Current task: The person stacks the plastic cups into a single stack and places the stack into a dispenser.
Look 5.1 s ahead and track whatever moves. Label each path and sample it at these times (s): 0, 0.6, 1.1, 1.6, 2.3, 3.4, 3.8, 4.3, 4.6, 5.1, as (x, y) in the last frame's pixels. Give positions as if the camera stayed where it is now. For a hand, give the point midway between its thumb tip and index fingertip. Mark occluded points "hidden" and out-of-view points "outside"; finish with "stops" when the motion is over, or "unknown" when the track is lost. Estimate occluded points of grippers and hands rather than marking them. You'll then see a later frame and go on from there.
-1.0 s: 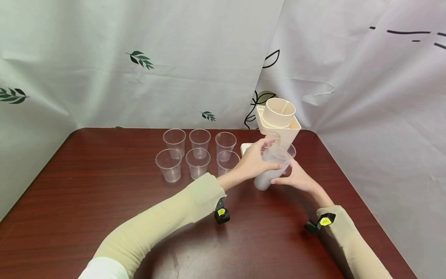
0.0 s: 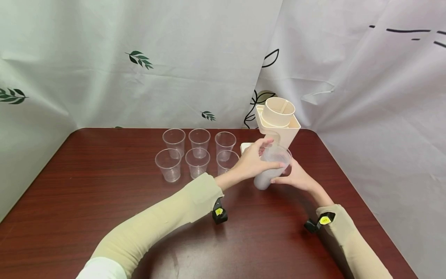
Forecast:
left hand: (277, 151) (276, 153) (270, 149) (260, 145) (236, 138) (190, 132) (172, 131) (160, 141) (158, 148) (160, 158)

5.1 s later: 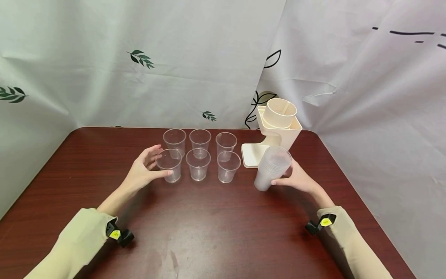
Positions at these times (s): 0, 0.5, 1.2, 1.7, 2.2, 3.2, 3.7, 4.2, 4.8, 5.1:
clear plastic cup: (170, 165) (170, 165) (170, 165) (169, 167) (167, 168) (163, 155) (167, 149) (181, 141) (195, 137) (204, 135)
left hand: (160, 158) (164, 161) (166, 163) (163, 165) (162, 164) (159, 151) (163, 144) (176, 136) (192, 132) (200, 130)

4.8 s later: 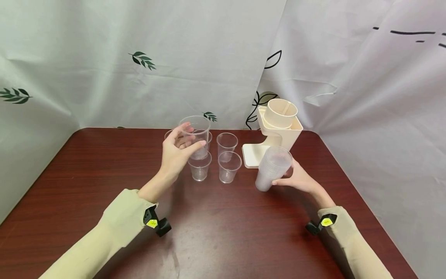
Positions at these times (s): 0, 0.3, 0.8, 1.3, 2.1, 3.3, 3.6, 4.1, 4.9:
clear plastic cup: (196, 137) (203, 135) (221, 137) (233, 140) (254, 139) (281, 139) (286, 140) (287, 144) (282, 150)
left hand: (193, 132) (201, 131) (217, 132) (230, 134) (252, 134) (278, 131) (282, 133) (284, 136) (280, 144)

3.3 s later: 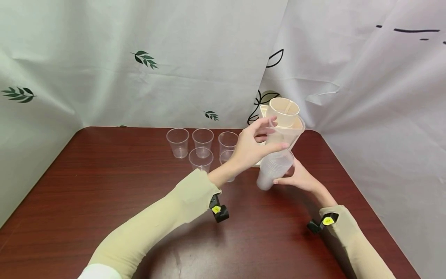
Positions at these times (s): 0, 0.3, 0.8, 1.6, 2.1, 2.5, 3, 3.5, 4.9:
clear plastic cup: (283, 138) (287, 139) (288, 143) (284, 149) (282, 152) (281, 154) (279, 158) stops
left hand: (279, 130) (284, 132) (285, 135) (282, 143) (279, 149) (278, 151) (278, 153) (278, 151) (260, 142)

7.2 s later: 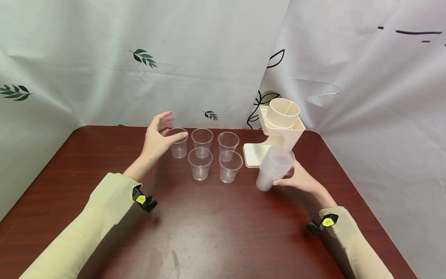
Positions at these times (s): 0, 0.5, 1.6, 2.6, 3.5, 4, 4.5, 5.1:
clear plastic cup: (178, 143) (178, 143) (178, 143) (178, 143) (173, 140) (172, 137) (179, 132) (191, 128)
left hand: (174, 121) (166, 126) (171, 137) (175, 140) (168, 137) (167, 134) (175, 128) (187, 123)

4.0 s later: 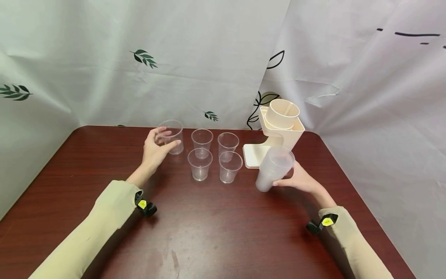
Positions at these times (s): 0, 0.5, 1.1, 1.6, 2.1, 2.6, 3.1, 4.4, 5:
clear plastic cup: (172, 137) (179, 132) (191, 129) (204, 130) (219, 132) (234, 137) (247, 138) (273, 138) (282, 140)
left hand: (167, 134) (175, 128) (187, 124) (203, 127) (213, 127) (229, 133) (244, 135) (268, 131) (278, 134)

